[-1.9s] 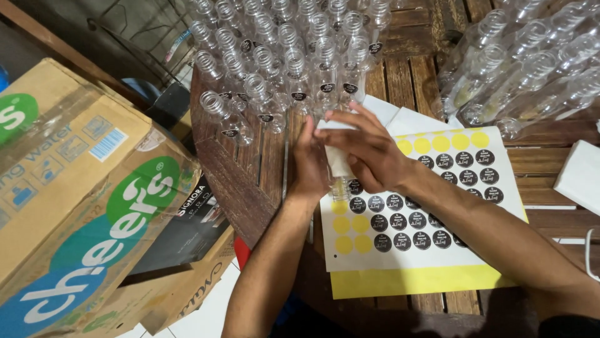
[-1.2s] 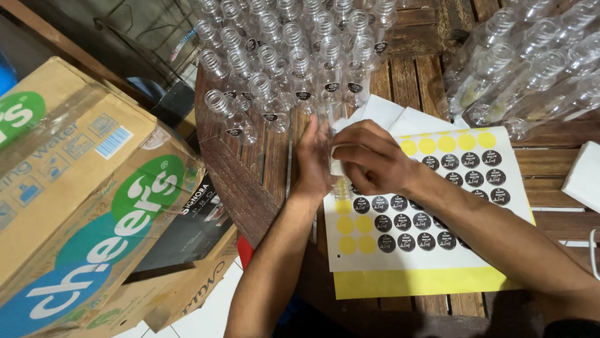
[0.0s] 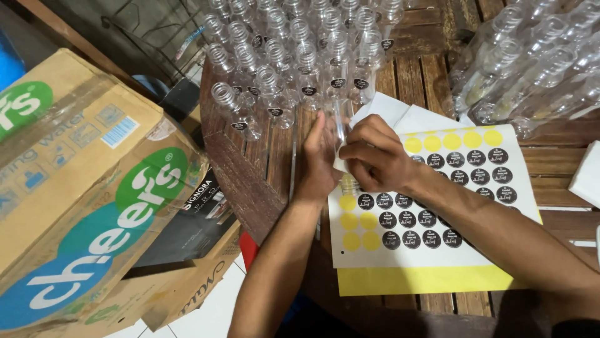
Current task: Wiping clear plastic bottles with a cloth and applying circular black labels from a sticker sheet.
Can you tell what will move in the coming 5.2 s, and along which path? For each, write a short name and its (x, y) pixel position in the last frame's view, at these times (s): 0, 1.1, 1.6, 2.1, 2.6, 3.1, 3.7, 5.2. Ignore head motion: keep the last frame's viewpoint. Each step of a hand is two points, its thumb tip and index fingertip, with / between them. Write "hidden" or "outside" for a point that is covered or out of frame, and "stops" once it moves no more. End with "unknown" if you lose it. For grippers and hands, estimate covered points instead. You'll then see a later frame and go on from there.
white wiping tissue: (342, 158) (345, 159) (345, 161) (346, 154) (341, 157) (338, 146) (342, 132) (343, 110)
left hand: (314, 113)/(350, 121) (322, 111)/(355, 120) (323, 111)/(355, 121) (328, 111)/(353, 115) (329, 116)/(354, 120) (334, 112)/(353, 120) (333, 114)/(353, 123) (311, 109)/(338, 96)
right hand: (354, 149)/(340, 159) (357, 149)/(339, 160) (358, 149)/(339, 158) (355, 154)/(337, 160) (358, 156)/(338, 164) (347, 157)/(333, 169) (355, 126)/(335, 133) (359, 120)/(351, 111)

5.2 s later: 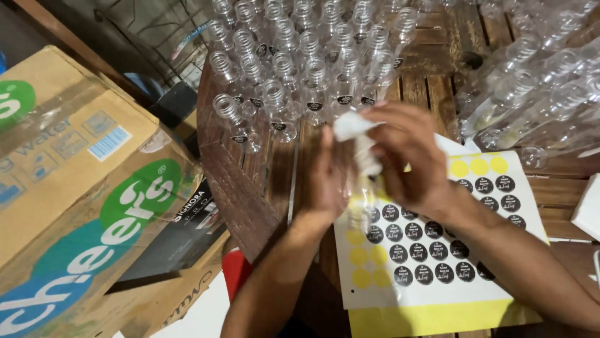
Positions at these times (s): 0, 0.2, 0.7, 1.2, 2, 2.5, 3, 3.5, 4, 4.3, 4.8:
clear plastic bottle: (360, 178) (372, 181) (363, 184) (372, 185) (365, 184) (365, 186) (352, 180) (354, 184) (369, 185) (363, 184) (350, 114)
white wiping tissue: (358, 136) (381, 120) (385, 126) (401, 119) (382, 138) (384, 140) (363, 130) (332, 176) (373, 137) (379, 142) (400, 120)
left hand: (321, 131)/(349, 117) (330, 138)/(365, 128) (346, 125)/(378, 140) (362, 149)/(377, 154) (351, 147)/(365, 145) (354, 146)/(368, 151) (330, 135)/(357, 132) (339, 130)/(348, 158) (367, 149)/(378, 138) (357, 145)/(374, 140) (293, 134)/(361, 114)
right hand: (375, 149)/(367, 138) (395, 128)/(392, 122) (406, 121)/(395, 112) (420, 111)/(412, 104) (399, 143)/(394, 132) (391, 148)/(392, 138) (384, 153)/(374, 141) (339, 213)/(330, 210) (382, 144)/(367, 135) (385, 143)/(368, 133) (404, 124)/(400, 107)

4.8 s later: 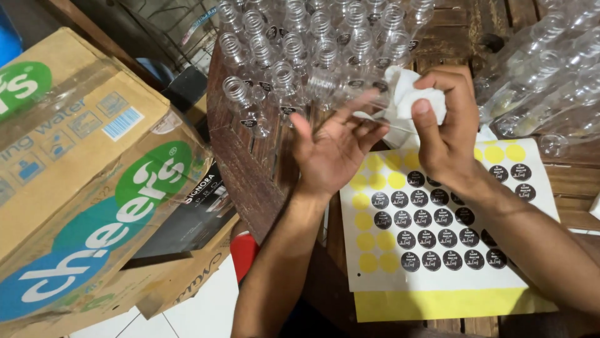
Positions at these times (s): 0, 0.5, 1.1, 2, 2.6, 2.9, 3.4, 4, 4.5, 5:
clear plastic bottle: (361, 97) (368, 126) (386, 124) (389, 137) (379, 133) (376, 133) (374, 134) (349, 124) (348, 118) (344, 116)
white wiping tissue: (412, 103) (352, 126) (395, 104) (389, 112) (379, 103) (377, 104) (375, 106) (370, 116) stops
left hand: (301, 117)/(372, 97) (356, 123)/(387, 136) (391, 140)/(399, 144) (378, 167)/(368, 126) (383, 162)/(348, 119) (379, 163)/(350, 120) (377, 162)/(353, 119) (355, 154)/(337, 111) (351, 151)/(333, 108) (348, 143)/(330, 107)
right hand: (416, 106)/(413, 89) (369, 145)/(353, 131) (404, 99)/(397, 84) (416, 110)/(382, 108) (405, 112)/(396, 95) (404, 114)/(394, 100) (399, 117)/(392, 103) (384, 125)/(375, 112) (385, 124)/(376, 113) (383, 128)/(374, 115)

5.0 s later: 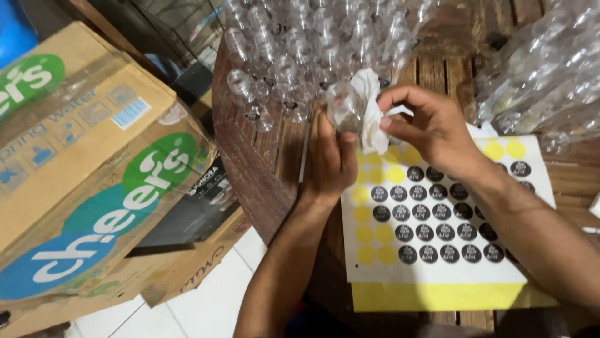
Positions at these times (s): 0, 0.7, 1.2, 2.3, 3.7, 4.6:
clear plastic bottle: (346, 111) (311, 109) (312, 109) (308, 109) (372, 158) (367, 133)
white wiping tissue: (371, 111) (359, 141) (358, 142) (352, 149) (398, 112) (353, 168)
left hand: (350, 137)/(333, 102) (300, 129)/(325, 104) (307, 128)/(325, 104) (305, 122)/(317, 102) (368, 135)/(376, 114) (346, 129)/(368, 126)
right hand: (384, 123)/(375, 110) (365, 157)/(356, 137) (366, 157)/(354, 134) (366, 163)/(339, 138) (402, 102)/(407, 79) (339, 189)/(332, 148)

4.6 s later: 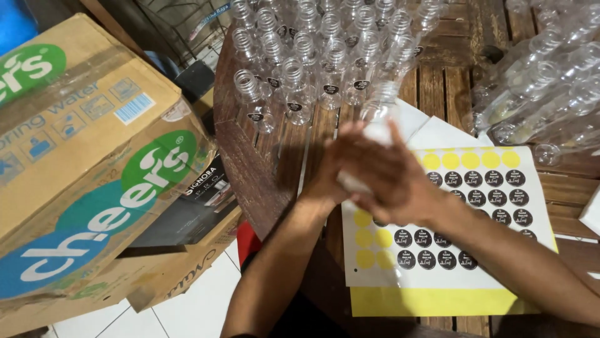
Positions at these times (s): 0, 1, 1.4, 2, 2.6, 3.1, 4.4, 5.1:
clear plastic bottle: (371, 136) (392, 160) (378, 153) (374, 140) (397, 140) (400, 140) (376, 135) (388, 150)
white wiping tissue: (361, 169) (406, 120) (397, 116) (360, 162) (411, 118) (416, 106) (352, 164) (382, 133)
left hand: (351, 132)/(372, 130) (398, 155)/(404, 141) (370, 129)/(379, 119) (370, 133)/(383, 118) (409, 159)/(393, 130) (394, 147)/(390, 126) (347, 126)/(378, 118) (377, 148)/(382, 137)
right hand: (347, 189)/(340, 148) (420, 95)/(414, 88) (412, 109)/(397, 82) (359, 156)/(352, 127) (409, 105)/(393, 82) (425, 96)/(401, 77) (339, 174)/(326, 154) (388, 135)/(389, 117)

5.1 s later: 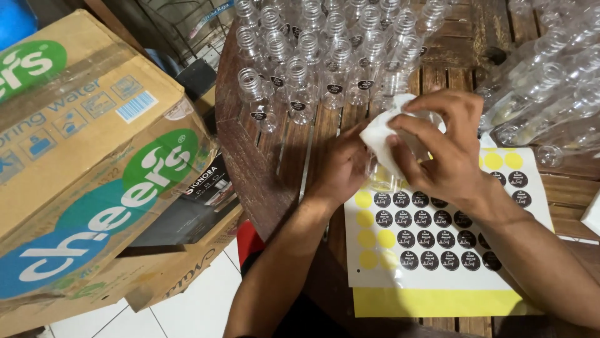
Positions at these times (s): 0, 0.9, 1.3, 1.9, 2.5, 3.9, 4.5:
clear plastic bottle: (392, 150) (378, 134) (395, 156) (393, 156) (351, 125) (388, 155) (378, 141)
white wiping tissue: (387, 133) (392, 139) (419, 113) (415, 112) (346, 160) (406, 106) (367, 143)
left hand: (381, 149)/(386, 137) (353, 125)/(375, 117) (380, 135)/(414, 137) (380, 134)/(406, 128) (333, 108)/(362, 125) (377, 138)/(402, 140) (367, 128)/(386, 132)
right hand: (393, 135)/(394, 117) (397, 129)/(386, 124) (437, 95)/(426, 86) (431, 99)/(425, 88) (348, 188)/(335, 180) (418, 109)/(403, 88) (383, 166)/(367, 155)

